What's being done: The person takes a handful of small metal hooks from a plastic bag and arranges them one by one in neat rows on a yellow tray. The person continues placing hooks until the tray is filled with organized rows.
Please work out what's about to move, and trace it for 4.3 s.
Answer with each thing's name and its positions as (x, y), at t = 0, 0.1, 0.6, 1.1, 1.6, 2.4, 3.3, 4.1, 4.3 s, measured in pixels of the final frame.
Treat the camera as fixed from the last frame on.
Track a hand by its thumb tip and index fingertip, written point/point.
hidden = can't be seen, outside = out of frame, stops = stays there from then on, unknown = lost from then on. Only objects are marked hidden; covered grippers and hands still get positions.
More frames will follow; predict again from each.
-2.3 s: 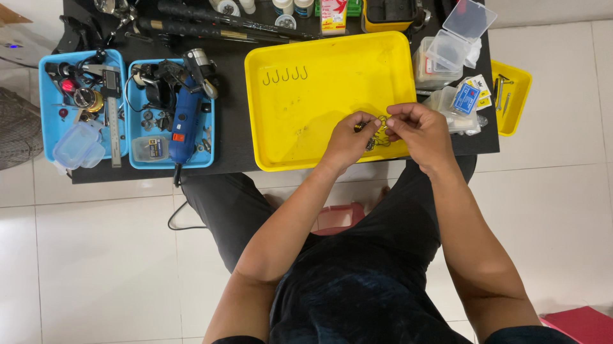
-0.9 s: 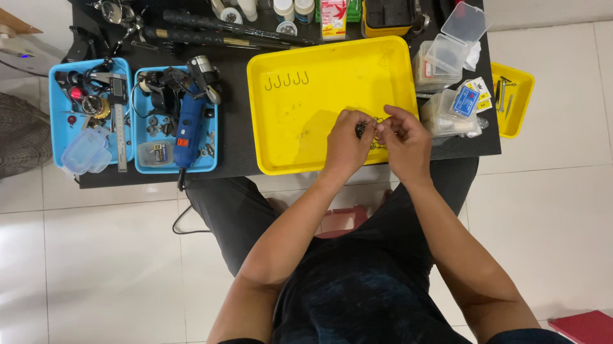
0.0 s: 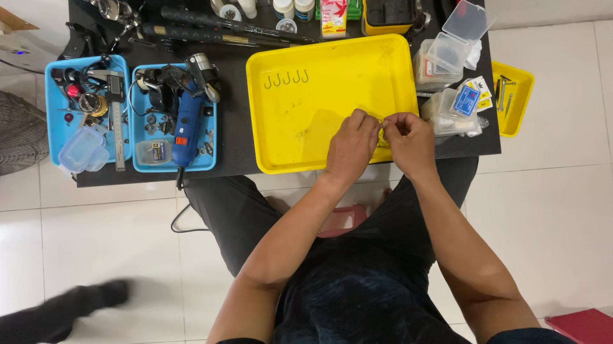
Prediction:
bunch of small metal hooks: (364, 132) (364, 132) (364, 133) (333, 143) (328, 145) (333, 144) (331, 143) stops
metal fishing hook: hidden hidden hidden hidden hidden (338, 112) (346, 83) (318, 73) (318, 73)
left hand: (376, 126)/(373, 126) (378, 126)/(374, 127) (373, 127)/(370, 126) (331, 119)/(335, 120) (328, 120)/(331, 125) (337, 118)/(340, 121) (332, 121)/(333, 123) stops
right hand: (387, 122)/(386, 123) (388, 121)/(384, 123) (402, 110)/(399, 111) (330, 82)/(329, 79) (315, 79)/(314, 79) (349, 108)/(343, 105) (350, 86)/(349, 81) (323, 79)/(320, 77) (326, 75)/(323, 74)

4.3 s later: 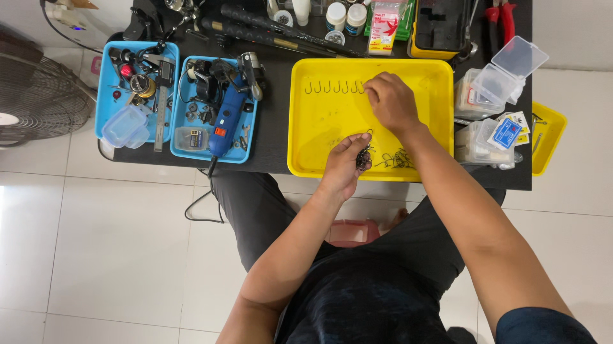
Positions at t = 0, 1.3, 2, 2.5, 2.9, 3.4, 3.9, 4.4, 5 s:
metal fishing hook: hidden (383, 137) (373, 88) stops
left hand: (368, 136)/(369, 138) (377, 133)/(378, 135) (359, 131)/(363, 131) (359, 130)/(362, 130) (357, 130)/(361, 130) (353, 128)/(366, 125) (359, 131)/(372, 128) (372, 134)/(379, 133) (367, 134)/(375, 130)
right hand: (368, 90)/(366, 89) (387, 135)/(389, 135) (381, 92)/(379, 96) (377, 91)/(377, 97) (378, 82)/(375, 80) (379, 134)/(375, 127) (382, 145)/(384, 142) (383, 138)/(383, 139) (386, 138)/(382, 139)

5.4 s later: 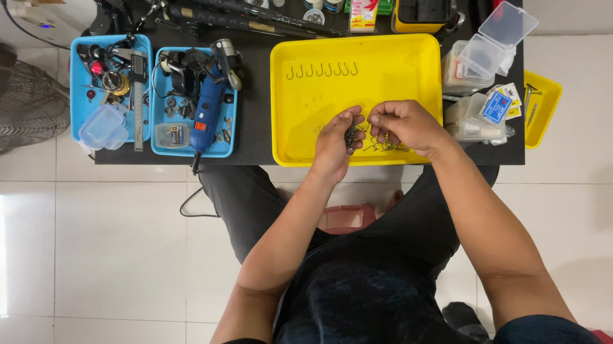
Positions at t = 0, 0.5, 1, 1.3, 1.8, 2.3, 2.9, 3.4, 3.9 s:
metal fishing hook: (369, 127) (375, 86) (362, 68) (363, 67) (361, 68) hidden hidden hidden hidden
right hand: (373, 119)/(370, 123) (380, 80)/(378, 83) (368, 59)/(366, 61) (368, 56)/(367, 57) (367, 66)/(364, 58) (363, 68)/(354, 61) (355, 70)/(346, 60) stops

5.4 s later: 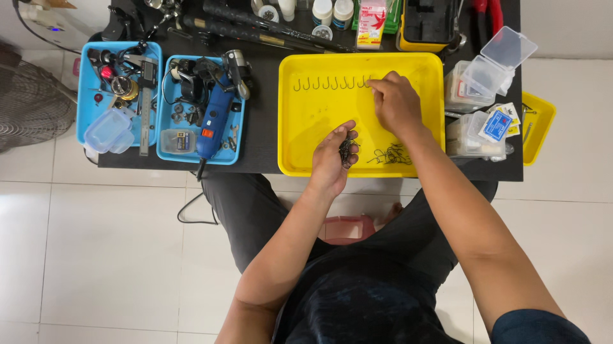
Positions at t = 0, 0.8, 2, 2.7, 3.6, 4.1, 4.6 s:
bunch of small metal hooks: (346, 150) (346, 145) (354, 151) (355, 151) (357, 149) (359, 150) (356, 139)
metal fishing hook: hidden hidden hidden hidden (369, 125) (378, 115) (383, 82)
left hand: (343, 129)/(353, 123) (341, 124)/(354, 116) (355, 128)/(359, 124) (348, 127)/(359, 127) (359, 126)/(362, 129) (363, 125)/(370, 132) (360, 120)/(368, 119)
right hand: (377, 89)/(368, 83) (374, 108)/(369, 104) (368, 142)/(366, 144) (365, 144)/(363, 150) (375, 126)/(375, 126) (380, 105)/(381, 105) (383, 73)/(389, 74)

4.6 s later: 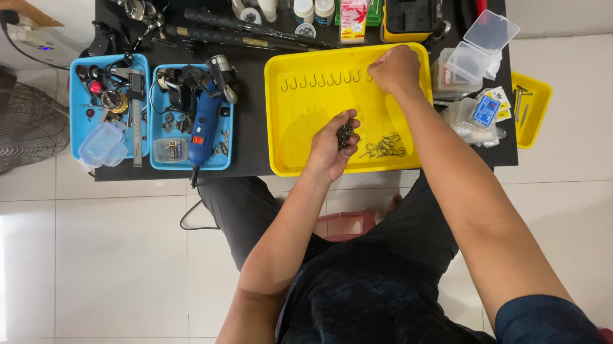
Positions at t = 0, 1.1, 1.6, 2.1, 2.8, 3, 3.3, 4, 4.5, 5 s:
bunch of small metal hooks: (345, 135) (346, 138) (347, 139) (348, 139) (353, 144) (349, 144) (346, 144) (340, 144) (342, 139) (357, 136)
metal fishing hook: hidden hidden hidden hidden (366, 114) (364, 124) (367, 107) (375, 74) stops
left hand: (347, 115)/(355, 114) (342, 113)/(361, 111) (346, 116)/(362, 113) (343, 119)/(356, 116) (357, 121)/(360, 121) (353, 121)/(355, 122) (351, 119)/(355, 122) (336, 121)/(350, 122) (331, 116)/(350, 116) (323, 114)/(364, 107)
right hand: (369, 66)/(375, 66) (362, 119)/(355, 112) (362, 122)/(360, 120) (363, 124)/(362, 125) (373, 111)/(370, 113) (369, 120)/(369, 120) (372, 112)/(370, 114) (379, 76)/(386, 79) (384, 73)/(381, 78) (373, 124)/(369, 113)

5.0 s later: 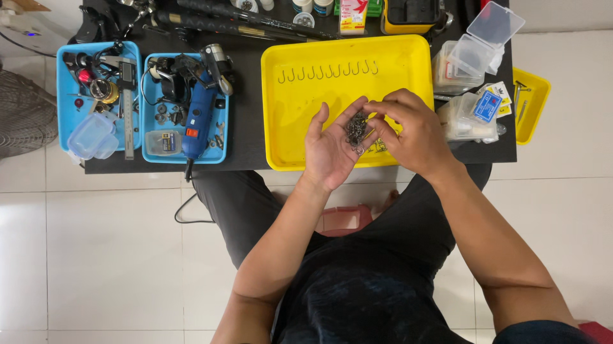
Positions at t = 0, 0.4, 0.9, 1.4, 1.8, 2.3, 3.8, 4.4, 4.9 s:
bunch of small metal hooks: (356, 130) (359, 136) (355, 139) (348, 137) (343, 138) stops
metal fishing hook: hidden hidden (367, 114) (382, 81) (384, 65) stops
left hand: (321, 107)/(364, 100) (332, 108)/(369, 105) (358, 119)/(363, 110) (347, 118)/(357, 113) (337, 117)/(353, 116) (334, 117)/(354, 115) stops
right hand: (373, 118)/(369, 107) (366, 122)/(365, 120) (375, 112)/(373, 108) (389, 84)/(385, 87) (388, 62)/(401, 66) (388, 64)/(403, 60) (390, 69)/(380, 59) (384, 78)/(373, 70) (402, 69)/(393, 60)

